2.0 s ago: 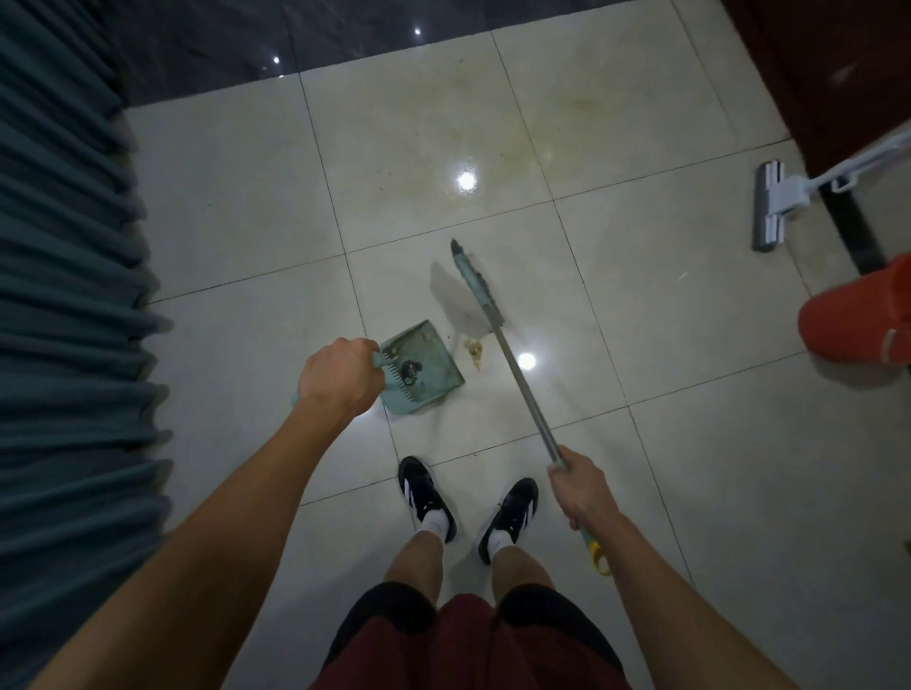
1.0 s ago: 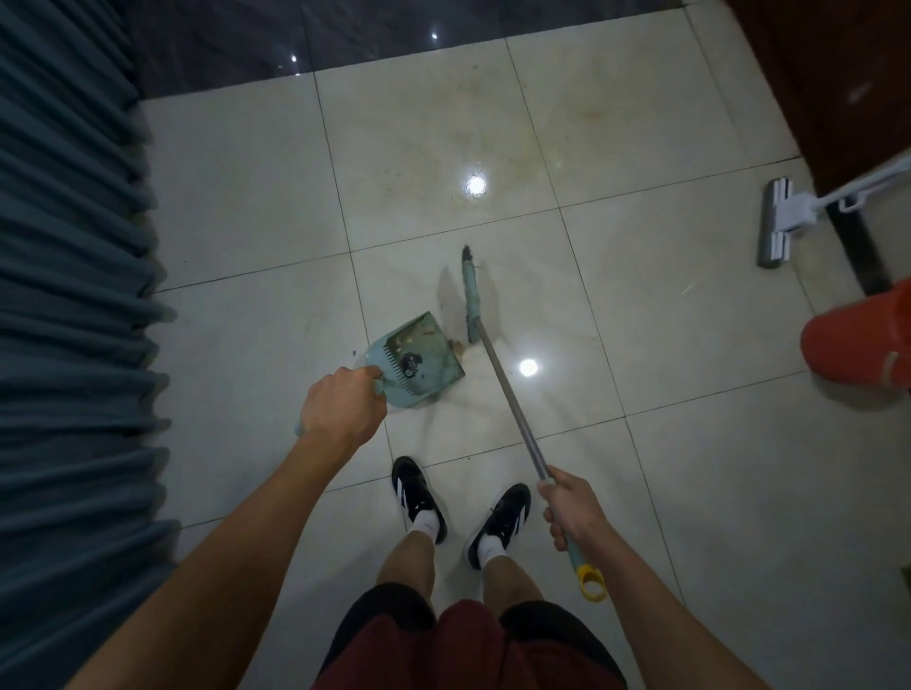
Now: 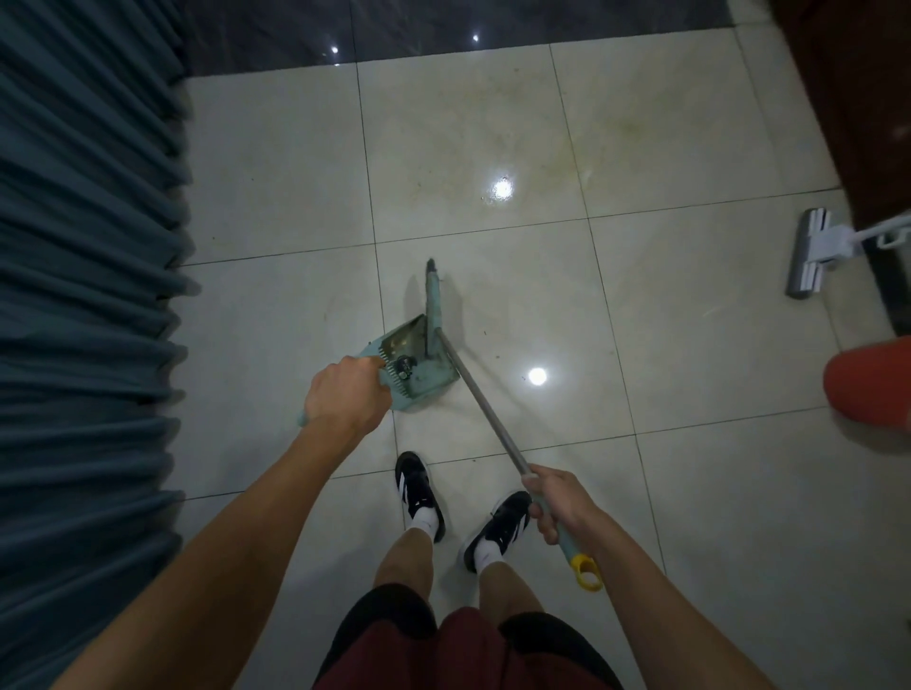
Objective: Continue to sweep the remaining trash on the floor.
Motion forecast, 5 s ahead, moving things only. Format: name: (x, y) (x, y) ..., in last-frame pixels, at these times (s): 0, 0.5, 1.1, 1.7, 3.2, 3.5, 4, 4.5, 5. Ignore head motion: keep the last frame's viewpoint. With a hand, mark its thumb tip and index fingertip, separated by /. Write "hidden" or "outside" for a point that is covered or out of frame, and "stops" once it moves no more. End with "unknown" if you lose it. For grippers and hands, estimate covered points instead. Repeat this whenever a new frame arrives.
green long-handled dustpan: (401, 366) (379, 375) (372, 354) (387, 394) (293, 455) (384, 456) (497, 452) (525, 382) (502, 333)
green broom with yellow tip: (481, 401) (502, 373) (459, 394) (492, 400) (423, 418) (506, 442) (621, 475) (641, 429) (585, 443)
left hand: (373, 380)/(375, 380) (343, 395)/(340, 398) (356, 377)/(354, 375) (355, 414)/(357, 410) (239, 481)/(242, 482) (329, 473)/(329, 477) (451, 448)/(450, 451) (489, 374)/(485, 374) (477, 332)/(478, 327)
right hand: (532, 482)/(525, 467) (535, 449)/(531, 439) (501, 453)/(498, 447) (546, 478)/(539, 458) (467, 463)/(470, 456) (551, 498)/(547, 486) (675, 546)/(654, 523) (666, 547)/(663, 527) (580, 532)/(573, 532)

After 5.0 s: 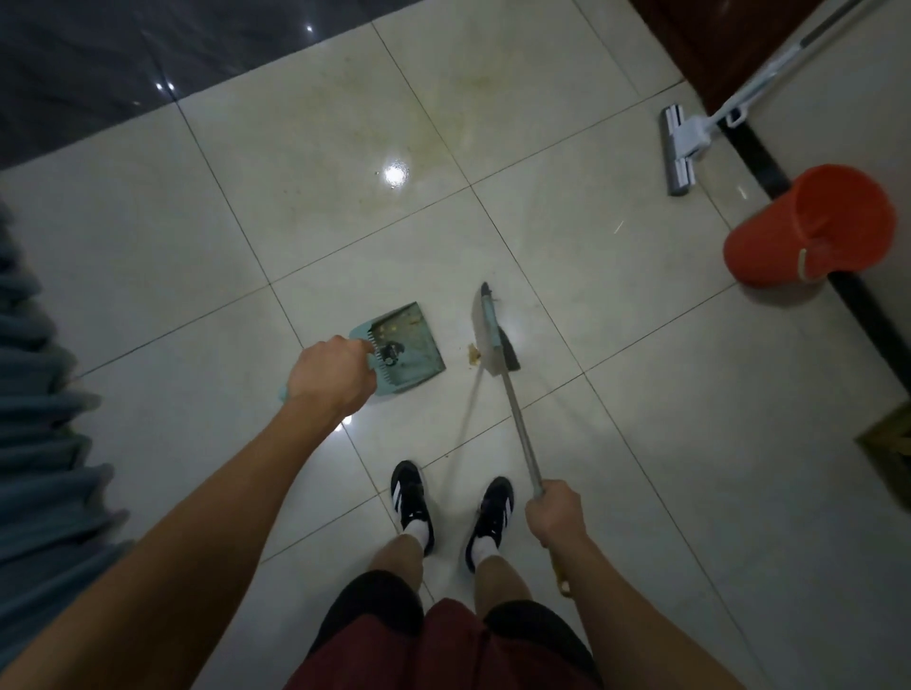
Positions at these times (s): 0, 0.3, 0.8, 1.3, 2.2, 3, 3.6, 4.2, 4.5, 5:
green long-handled dustpan: (391, 353) (386, 352) (369, 380) (360, 377) (343, 369) (330, 351) (339, 343) (346, 345) stops
green broom with yellow tip: (518, 420) (472, 407) (496, 400) (454, 426) (458, 417) (467, 405) (471, 407) (457, 408) (447, 408) (470, 412)
left hand: (365, 364)/(367, 356) (370, 365)/(368, 359) (337, 384)/(341, 379) (337, 400)/(338, 399) (321, 399)/(324, 389) (326, 388)/(325, 378) (324, 367)/(323, 359) (338, 377)/(339, 368) stops
right hand: (538, 505)/(534, 507) (499, 501)/(488, 501) (538, 505)/(535, 484) (498, 513)/(488, 510) (501, 512)/(492, 511) (512, 508)/(504, 496) (512, 509)/(503, 499) (497, 496)/(492, 494) (490, 498)/(482, 495) (505, 509)/(497, 499)

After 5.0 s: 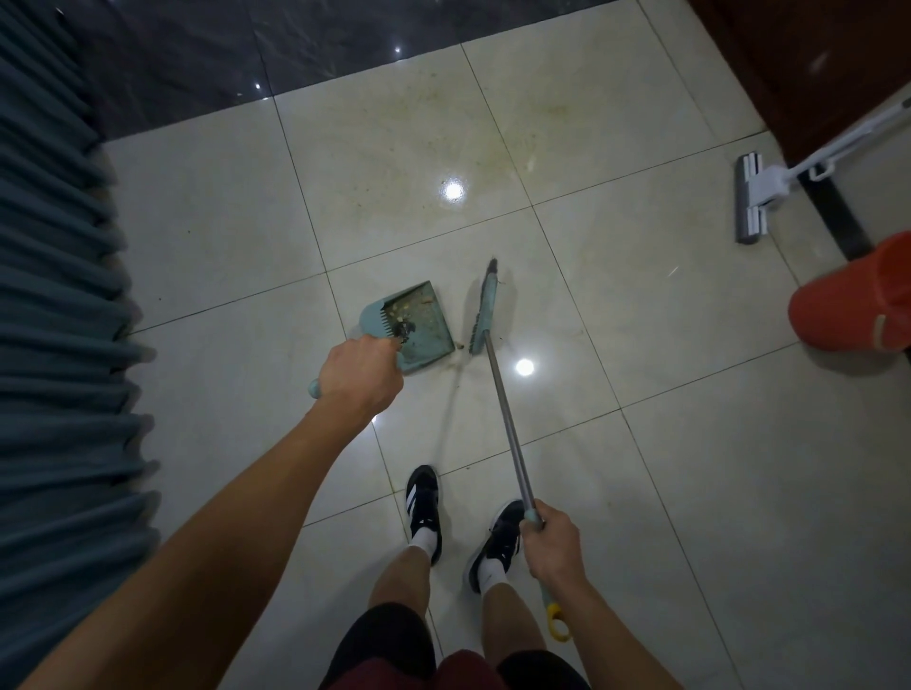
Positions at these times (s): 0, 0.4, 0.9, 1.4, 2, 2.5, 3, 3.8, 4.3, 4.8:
green long-handled dustpan: (403, 330) (398, 345) (385, 361) (363, 380) (320, 417) (319, 412) (323, 428) (283, 461) (277, 528) (279, 561)
green broom with yellow tip: (508, 420) (480, 401) (484, 393) (474, 385) (440, 353) (434, 379) (413, 439) (427, 418) (388, 428) (438, 462)
left hand: (389, 360)/(393, 349) (380, 365)/(383, 358) (349, 364)/(357, 353) (310, 394)/(313, 397) (254, 435)/(259, 438) (267, 419)/(267, 421) (271, 424)/(277, 423) (225, 484)/(231, 479) (174, 572)/(172, 603) (183, 617)/(184, 647)
right hand: (530, 524)/(522, 512) (502, 492)/(496, 486) (513, 492)/(508, 477) (504, 473)/(502, 464) (479, 412)/(481, 403) (474, 426)/(479, 418) (489, 488)/(474, 488) (496, 478)/(490, 459) (436, 481)/(436, 482) (488, 504)/(483, 487)

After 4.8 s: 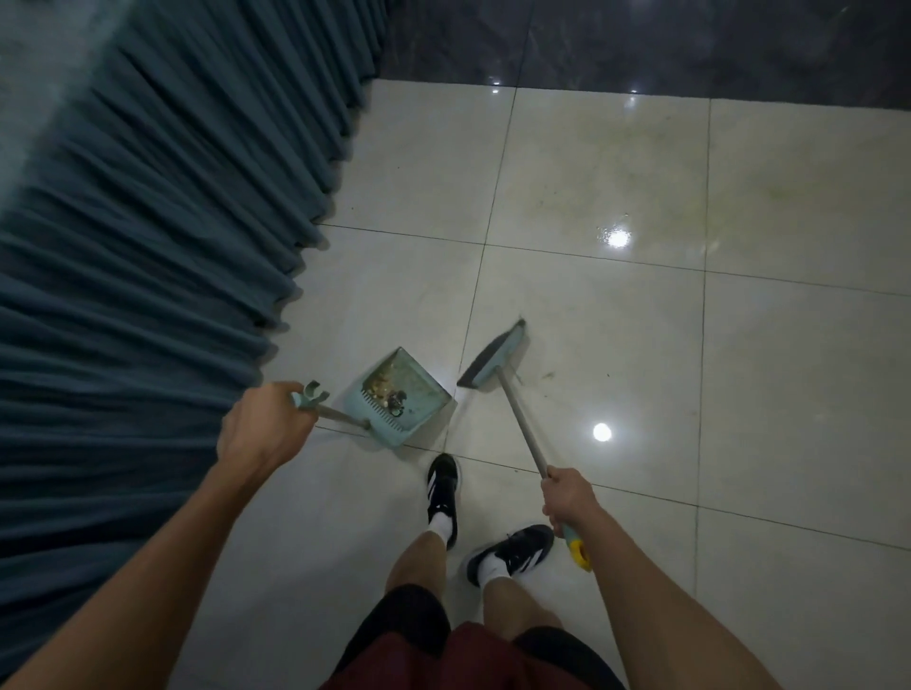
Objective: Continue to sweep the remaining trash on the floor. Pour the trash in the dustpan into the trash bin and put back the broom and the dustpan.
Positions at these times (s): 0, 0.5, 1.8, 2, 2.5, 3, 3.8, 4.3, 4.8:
green long-handled dustpan: (389, 403) (469, 383) (470, 350) (452, 348) (440, 345) (544, 333) outside outside outside
green broom with yellow tip: (522, 423) (604, 457) (525, 410) (541, 399) (496, 411) (647, 395) outside outside outside
left hand: (315, 397)/(307, 416) (412, 360)/(411, 367) (438, 328)/(439, 331) (423, 322)/(422, 319) (414, 326)/(417, 329) (518, 307)/(519, 308) outside outside outside
right hand: (550, 480)/(549, 467) (634, 540)/(626, 517) (550, 496)/(549, 477) (558, 487)/(565, 469) (509, 486)/(517, 471) (637, 486)/(639, 467) outside outside outside

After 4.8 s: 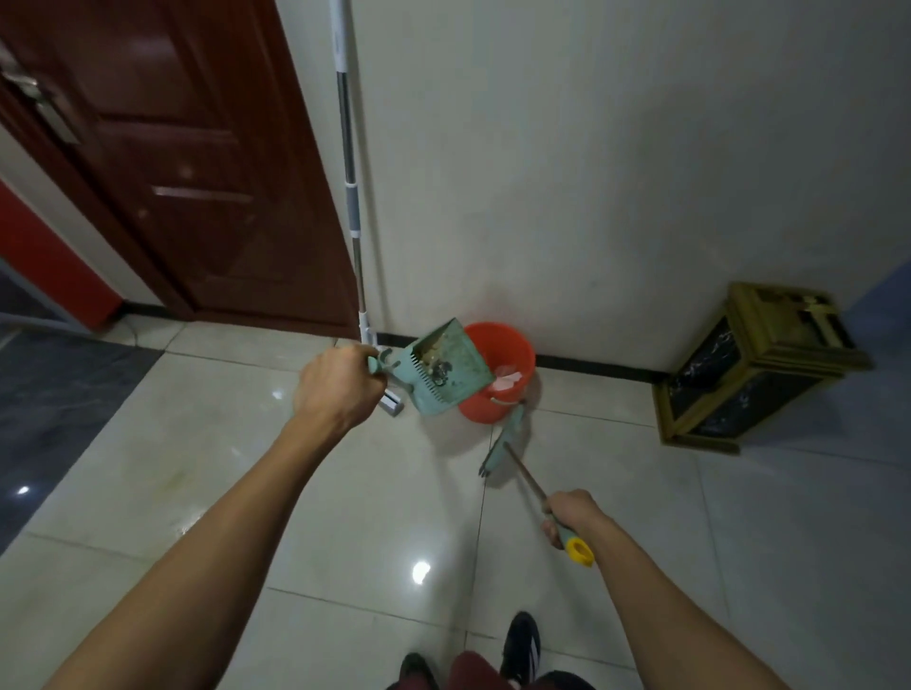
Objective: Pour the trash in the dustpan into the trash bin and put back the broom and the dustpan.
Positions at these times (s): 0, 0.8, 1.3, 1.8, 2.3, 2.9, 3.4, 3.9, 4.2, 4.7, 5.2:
green long-handled dustpan: (434, 370) (487, 336) (514, 314) (519, 335) (503, 344) (556, 322) (609, 352) (596, 350) (583, 338) (571, 331) (578, 335)
green broom with yellow tip: (531, 481) (584, 449) (597, 450) (602, 454) (586, 447) (612, 428) (684, 407) (677, 368) (651, 332) (621, 298) (621, 297)
left hand: (380, 371)/(383, 366) (508, 368)/(508, 367) (557, 350)/(562, 349) (573, 374)/(574, 370) (546, 394)/(545, 395) (555, 345)/(555, 345) (611, 340)/(616, 340) (605, 325)/(607, 326) (587, 308)/(586, 309) (580, 310)/(581, 312) (593, 324)/(593, 324)
right hand: (553, 514)/(551, 516) (599, 483)/(596, 485) (616, 482)/(610, 485) (621, 488)/(616, 490) (601, 484)/(596, 489) (622, 468)/(620, 474) (690, 436)/(687, 449) (690, 387)/(686, 400) (670, 345)/(666, 353) (628, 303)/(627, 310) (621, 301)/(621, 311)

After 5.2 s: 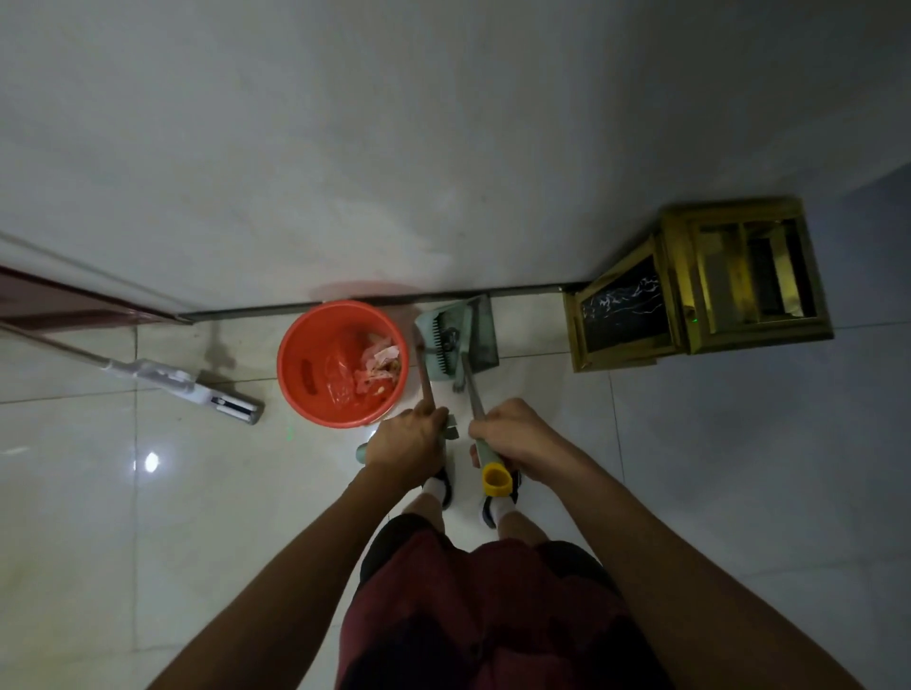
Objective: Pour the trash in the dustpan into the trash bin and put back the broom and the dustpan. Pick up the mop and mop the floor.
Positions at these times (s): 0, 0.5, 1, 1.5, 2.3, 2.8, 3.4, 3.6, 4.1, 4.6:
green long-handled dustpan: (444, 343) (459, 352) (464, 355) (472, 358) (477, 379) (486, 393) (422, 440) (422, 440) (422, 440) hidden
green broom with yellow tip: (474, 398) (488, 419) (491, 419) (490, 410) (471, 378) (475, 388) (438, 394) (438, 394) (438, 394) hidden
left hand: (439, 433)/(443, 414) (465, 463)/(478, 421) (480, 461)/(502, 424) (486, 456)/(498, 423) (468, 391)/(460, 377) (472, 393)/(457, 371) (338, 541)/(327, 513) (232, 631)/(224, 599) outside outside
right hand: (470, 428)/(473, 438) (481, 460)/(484, 465) (510, 439)/(501, 451) (545, 423)/(547, 411) (548, 404)/(547, 388) (547, 418)/(544, 404) (429, 518)/(423, 488) (334, 577)/(335, 547) (96, 630)/(102, 584) outside

